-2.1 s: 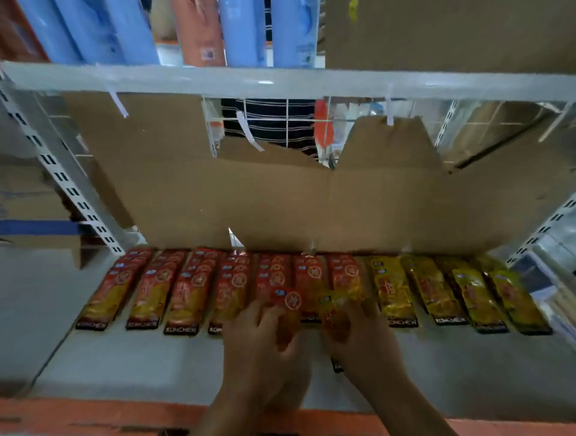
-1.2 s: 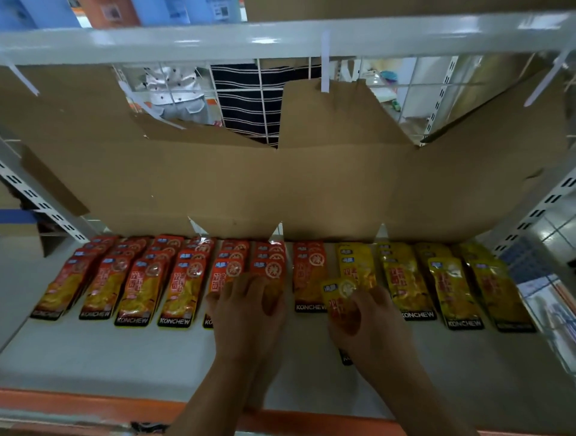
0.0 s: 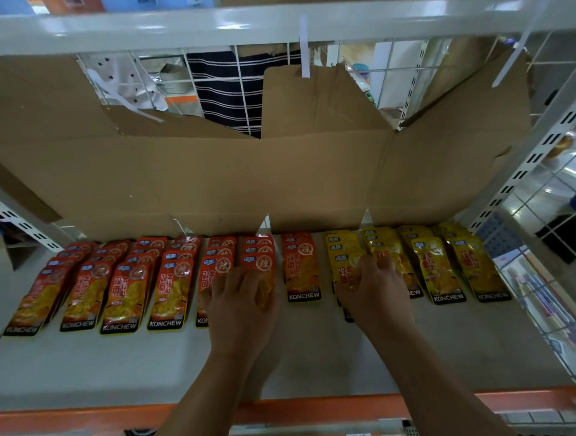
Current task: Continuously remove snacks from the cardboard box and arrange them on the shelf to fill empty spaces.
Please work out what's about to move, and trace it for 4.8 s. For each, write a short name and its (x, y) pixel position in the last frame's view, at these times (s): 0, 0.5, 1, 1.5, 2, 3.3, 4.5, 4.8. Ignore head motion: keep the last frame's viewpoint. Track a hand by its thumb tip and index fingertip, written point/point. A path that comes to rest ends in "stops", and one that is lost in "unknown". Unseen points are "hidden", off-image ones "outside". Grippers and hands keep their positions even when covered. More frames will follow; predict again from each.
left hand: (273, 288)/(261, 280) (271, 291)/(262, 280) (281, 299)/(272, 282) (271, 329)/(249, 288) outside unknown
right hand: (341, 287)/(359, 277) (337, 287)/(358, 278) (342, 290)/(359, 274) (313, 307)/(322, 286) outside/(15, 366) unknown

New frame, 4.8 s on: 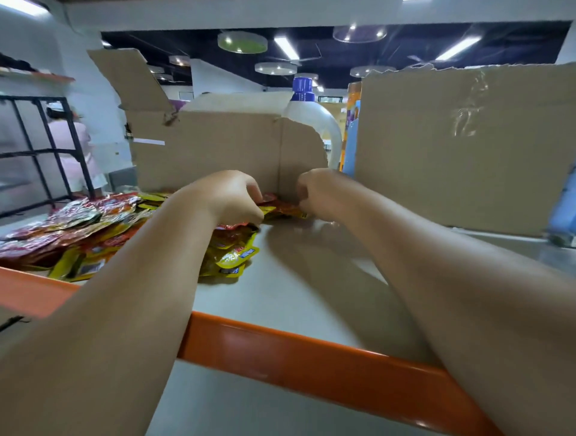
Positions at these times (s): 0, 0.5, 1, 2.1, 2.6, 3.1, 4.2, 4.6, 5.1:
red snack packet: hidden (252, 208) (298, 244) (417, 271) outside outside outside outside outside
red snack packet: (286, 209) (308, 204) (355, 238) (539, 265) hidden hidden outside outside outside
left hand: (256, 219)/(262, 204) (261, 188)/(278, 191) (290, 217)/(329, 234) (436, 272)/(418, 240) outside outside outside outside outside
right hand: (302, 203)/(304, 198) (323, 188)/(321, 196) (335, 241)/(338, 228) (516, 282)/(517, 266) outside unknown

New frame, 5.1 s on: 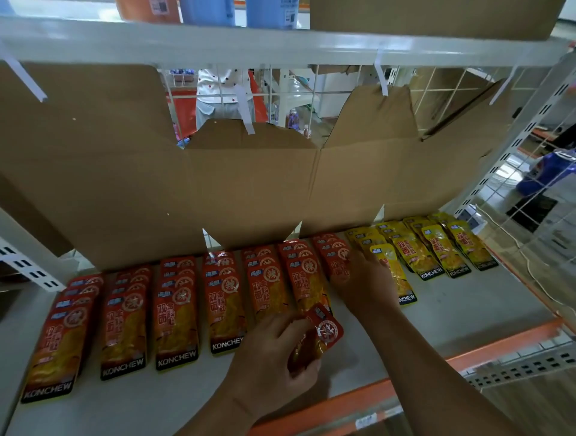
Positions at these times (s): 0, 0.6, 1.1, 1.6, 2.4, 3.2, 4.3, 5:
red snack packet: (314, 339) (244, 325) (62, 353) (63, 352) (56, 354) hidden hidden hidden
red snack packet: (340, 266) (353, 275) (353, 275) (353, 275) (353, 275) hidden hidden hidden
left hand: (318, 365)/(312, 326) (256, 346)/(239, 308) (78, 362)/(61, 348) (77, 357)/(50, 346) (72, 351)/(45, 340) unknown
right hand: (329, 272)/(349, 255) (277, 267)/(283, 256) (172, 291)/(188, 294) (166, 289)/(181, 293) (157, 299)/(168, 299) outside unknown

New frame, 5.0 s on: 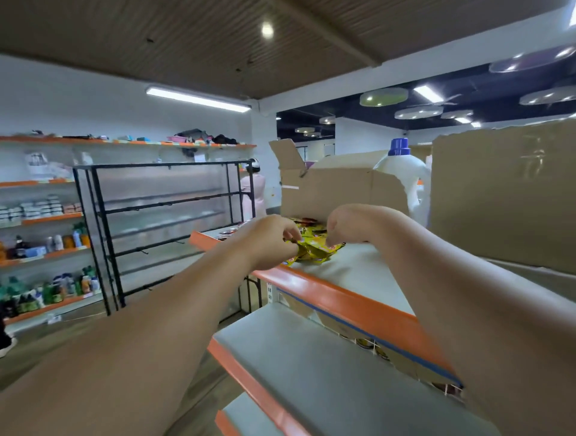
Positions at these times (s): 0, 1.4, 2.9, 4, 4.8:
yellow snack packet: (304, 249) (341, 252) (348, 233) hidden hidden
yellow snack packet: (326, 245) (379, 259) (392, 238) hidden hidden
left hand: (294, 245)/(303, 238) (343, 256)/(352, 241) (344, 240)/(358, 225) unknown
right hand: (326, 242)/(339, 241) (359, 255)/(389, 254) (380, 241)/(389, 237) unknown

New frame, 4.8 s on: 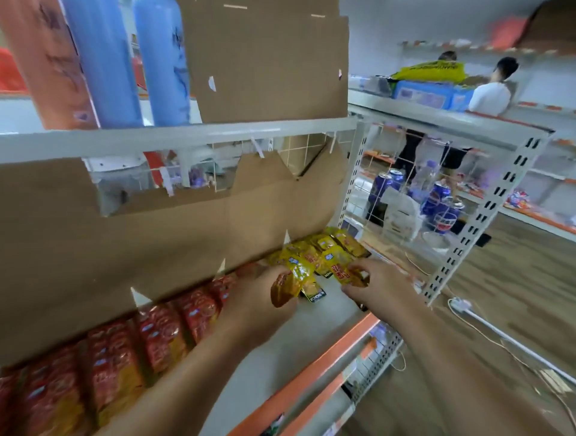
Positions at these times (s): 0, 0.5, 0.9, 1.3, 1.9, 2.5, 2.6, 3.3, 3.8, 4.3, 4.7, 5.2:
yellow snack packet: (288, 283) (318, 295) (317, 287) (315, 287) (316, 286) (320, 282) (329, 277) (342, 253) (333, 255) (337, 253) stops
yellow snack packet: (347, 272) (333, 256) (322, 255) (319, 258) (319, 263) (324, 264) stops
left hand: (298, 297)/(291, 277) (335, 306)/(320, 286) (333, 295)/(315, 279) (328, 297)/(313, 281) (330, 295)/(316, 279) (340, 291)/(320, 279) (351, 296)/(333, 281) (340, 291)/(337, 279) (342, 292)/(336, 281) (338, 292)/(333, 279) (333, 289)/(316, 272) (257, 369)/(216, 344)
right hand: (342, 286)/(345, 272) (336, 272)/(340, 266) (328, 265)/(327, 259) (321, 271)/(325, 258) (319, 275)/(323, 260) (334, 282)/(333, 287) (337, 282)/(338, 280) (345, 260)/(351, 249) (336, 263)/(343, 252) (342, 264)/(345, 254) (343, 269)/(335, 260) (285, 347)/(268, 307)

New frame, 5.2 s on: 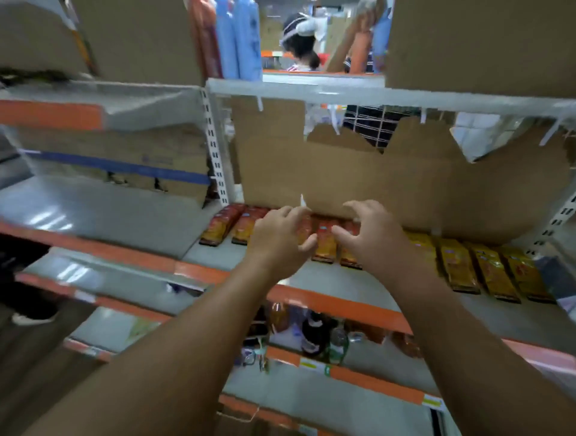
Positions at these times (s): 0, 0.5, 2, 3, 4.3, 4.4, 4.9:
red snack packet: hidden hidden (5, 89) (0, 87) outside outside outside
yellow snack packet: hidden hidden (30, 75) (22, 72) (74, 84) stops
left hand: (316, 234)/(307, 212) outside (15, 83)/(20, 78) (4, 54)/(7, 57) outside/(28, 72) outside/(22, 69) outside/(22, 85)
right hand: (333, 225)/(342, 206) (55, 163)/(69, 140) (29, 70)/(46, 70) (32, 56)/(33, 63) (63, 84)/(75, 80) (61, 82)/(76, 81) (58, 80)/(77, 76)

